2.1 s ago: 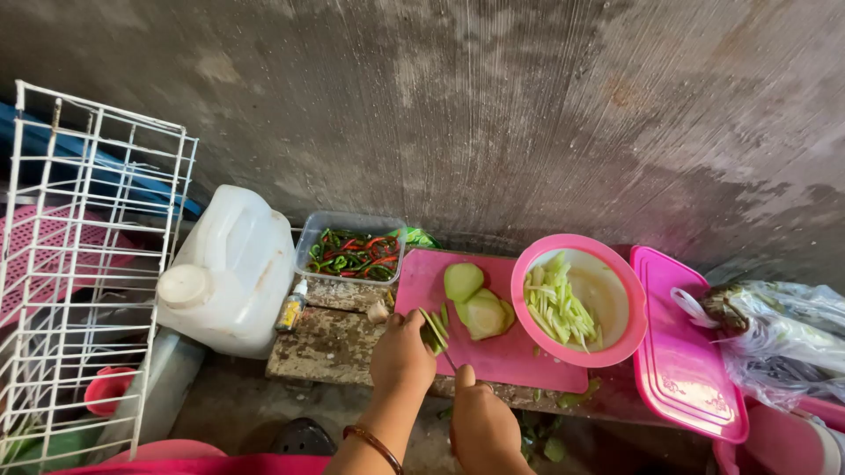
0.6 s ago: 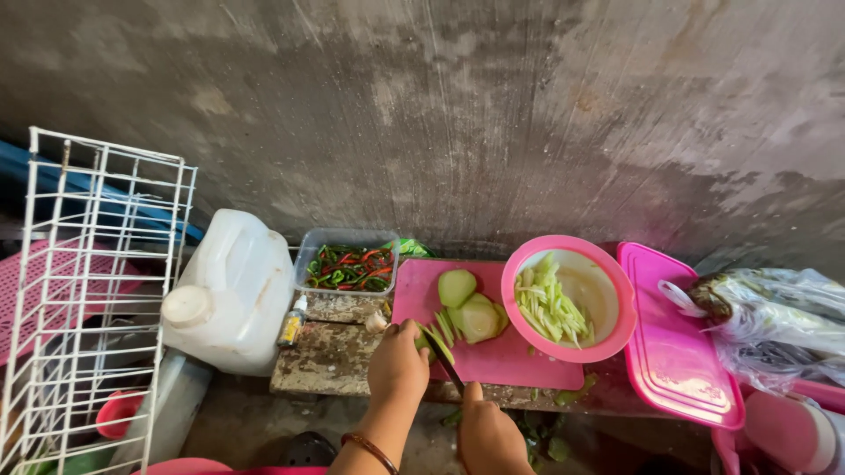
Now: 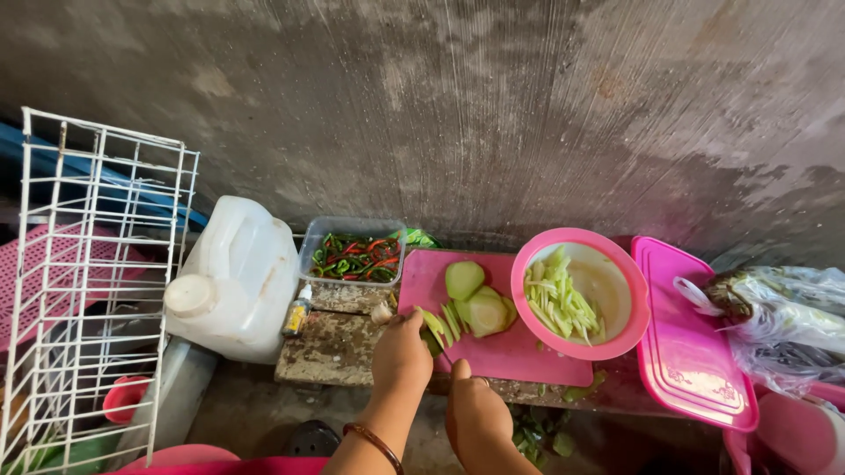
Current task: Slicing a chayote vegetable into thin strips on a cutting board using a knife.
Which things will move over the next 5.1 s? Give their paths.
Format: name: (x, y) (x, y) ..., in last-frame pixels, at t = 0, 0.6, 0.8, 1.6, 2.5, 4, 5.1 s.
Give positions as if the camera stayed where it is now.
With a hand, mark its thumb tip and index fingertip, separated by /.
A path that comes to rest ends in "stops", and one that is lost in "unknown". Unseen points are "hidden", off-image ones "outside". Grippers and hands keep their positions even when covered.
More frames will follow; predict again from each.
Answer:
left hand: (419, 337)/(418, 313) (420, 337)/(419, 328) (417, 339)/(421, 326) (416, 339)/(417, 326) (421, 340)/(414, 332) (419, 340)/(413, 328) (411, 336)/(414, 341)
right hand: (462, 399)/(468, 381) (468, 411)/(473, 385) (468, 412)/(473, 387) (470, 414)/(476, 373) (471, 416)/(477, 386) (458, 413)/(465, 381) (457, 416)/(466, 375)

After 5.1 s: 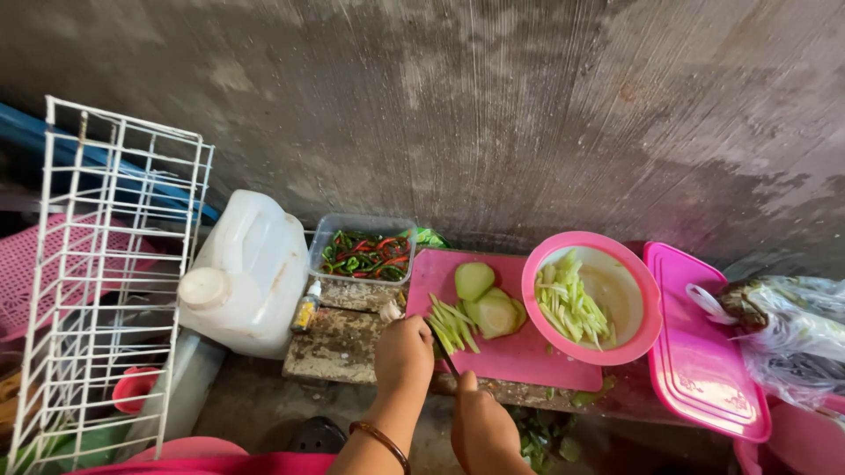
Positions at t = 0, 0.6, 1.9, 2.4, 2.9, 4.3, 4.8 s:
right hand: (466, 416)/(476, 376) (465, 417)/(470, 395) (471, 421)/(478, 392) (462, 423)/(470, 388) (474, 419)/(477, 397) (466, 423)/(473, 376) (469, 415)/(481, 389)

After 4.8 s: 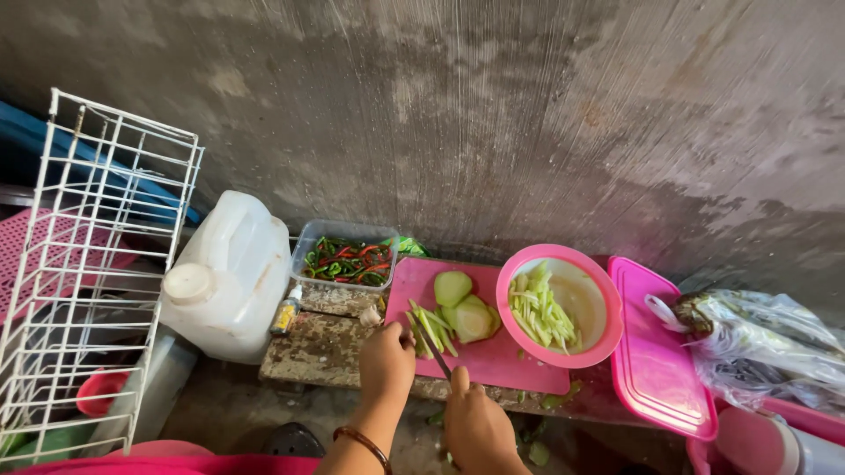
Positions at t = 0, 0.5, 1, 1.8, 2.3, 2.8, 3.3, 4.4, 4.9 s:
kitchen knife: (441, 362) (457, 361) (501, 374) (528, 359) stops
bunch of chayote strips: (429, 330) (430, 327) (430, 327) (423, 322) (422, 317) (421, 310) (424, 312) hidden hidden
left hand: (409, 337)/(406, 336) (426, 359)/(453, 342) (428, 358)/(446, 322) (402, 333)/(388, 313) (401, 329)/(396, 300) (399, 326)/(407, 307) (402, 339)/(408, 304) (433, 333)/(431, 322) (460, 325)/(452, 324)
right hand: (453, 413)/(466, 388) (469, 389)/(479, 363) (525, 422)/(534, 392) (463, 378)/(473, 333) (442, 338)/(452, 312) (410, 332)/(422, 300) (434, 315)/(427, 303) (627, 286)/(621, 277) (498, 327)/(495, 321)

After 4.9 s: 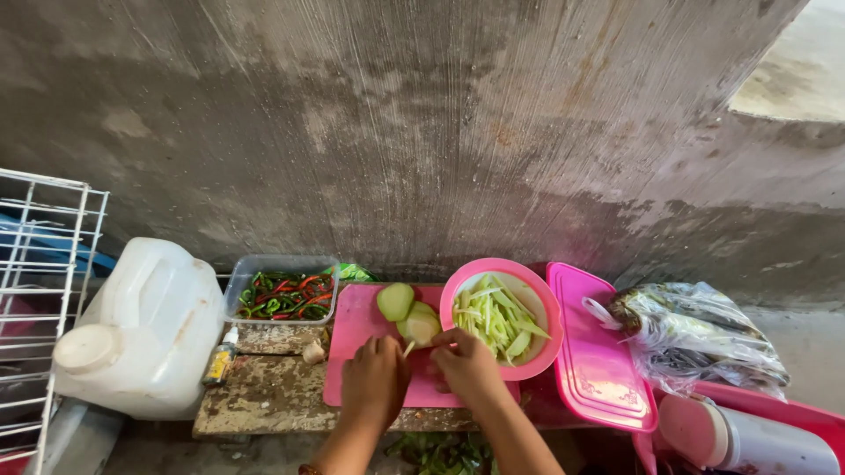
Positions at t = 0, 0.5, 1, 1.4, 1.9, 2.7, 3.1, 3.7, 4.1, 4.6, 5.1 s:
kitchen knife: (470, 378) (470, 378) (470, 378) (470, 378) (470, 378) (470, 378) (470, 378) (481, 371) (481, 378) (454, 380) (421, 383)
stacked chayote slices: (395, 301) (395, 301) (409, 296) (405, 306) (416, 326) (382, 353) (388, 352) (377, 359) stops
left hand: (400, 353)/(392, 353) (458, 326)/(457, 320) (409, 307)/(416, 262) (409, 322)/(407, 285) (431, 348)/(413, 296) (379, 379)/(359, 330) (390, 373)/(380, 321) (359, 347)/(339, 339) (364, 349)/(356, 324) (355, 357)/(352, 346) (358, 362)/(343, 360)
right hand: (437, 350)/(434, 344) (505, 305)/(498, 301) (476, 342)/(456, 304) (465, 338)/(466, 326) (457, 342)/(472, 313) (420, 395)/(424, 373) (435, 408)/(445, 370) (485, 410)/(479, 367) (481, 420)/(484, 375) (467, 423)/(476, 389) (438, 426)/(440, 390)

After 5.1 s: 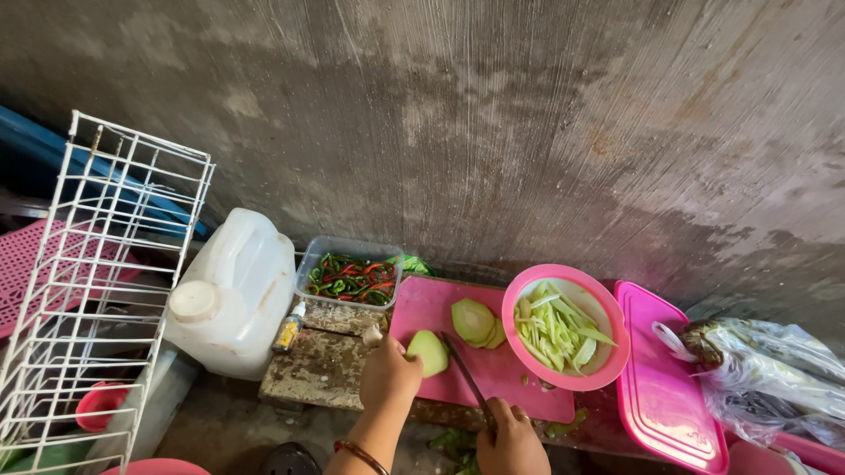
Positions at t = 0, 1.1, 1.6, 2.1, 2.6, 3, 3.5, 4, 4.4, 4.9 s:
kitchen knife: (474, 388) (464, 398) (471, 397) (478, 393) (478, 383) (470, 381) (468, 376) (469, 378) (468, 364) (466, 362)
stacked chayote slices: (426, 352) (434, 360) (426, 365) (430, 332) (440, 362) (440, 356) (445, 358) (451, 359) stops
left hand: (415, 356)/(400, 352) (433, 373)/(404, 344) (428, 364)/(416, 364) (431, 337)/(417, 329) (440, 386)/(445, 360) (448, 377)/(447, 349) (448, 377)/(447, 358) (448, 371)/(449, 357) (448, 363)/(452, 354) (443, 358)/(445, 354)
right hand: (487, 434)/(491, 398) (463, 451)/(473, 430) (471, 452)/(480, 433) (480, 448)/(488, 415) (500, 448)/(489, 411) (504, 449)/(490, 420) (488, 446)/(478, 381) (482, 454)/(474, 387) (475, 444)/(469, 372) (478, 445)/(473, 377)

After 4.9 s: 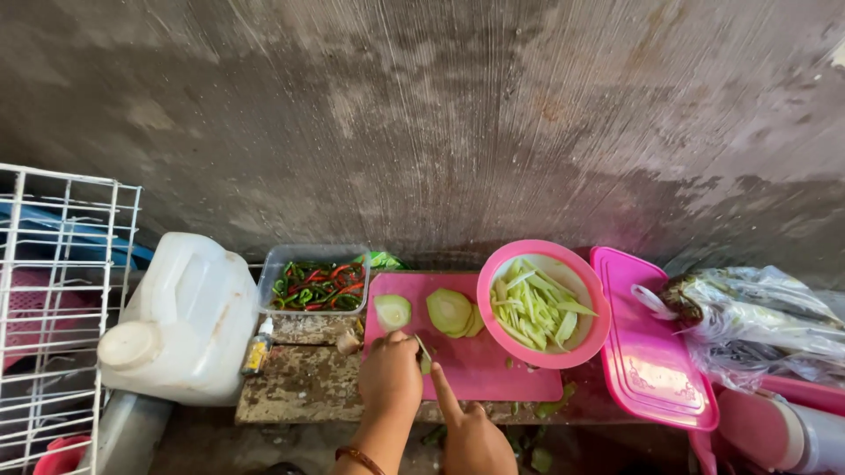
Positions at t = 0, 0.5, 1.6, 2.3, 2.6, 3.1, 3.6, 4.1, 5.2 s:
left hand: (411, 355)/(414, 351) (413, 355)/(417, 355) (411, 359)/(415, 358) (414, 352)/(414, 355) (409, 357)/(412, 359) (411, 350)/(414, 353) (410, 351)/(413, 356) (406, 351)/(408, 357) (402, 360)/(402, 329)

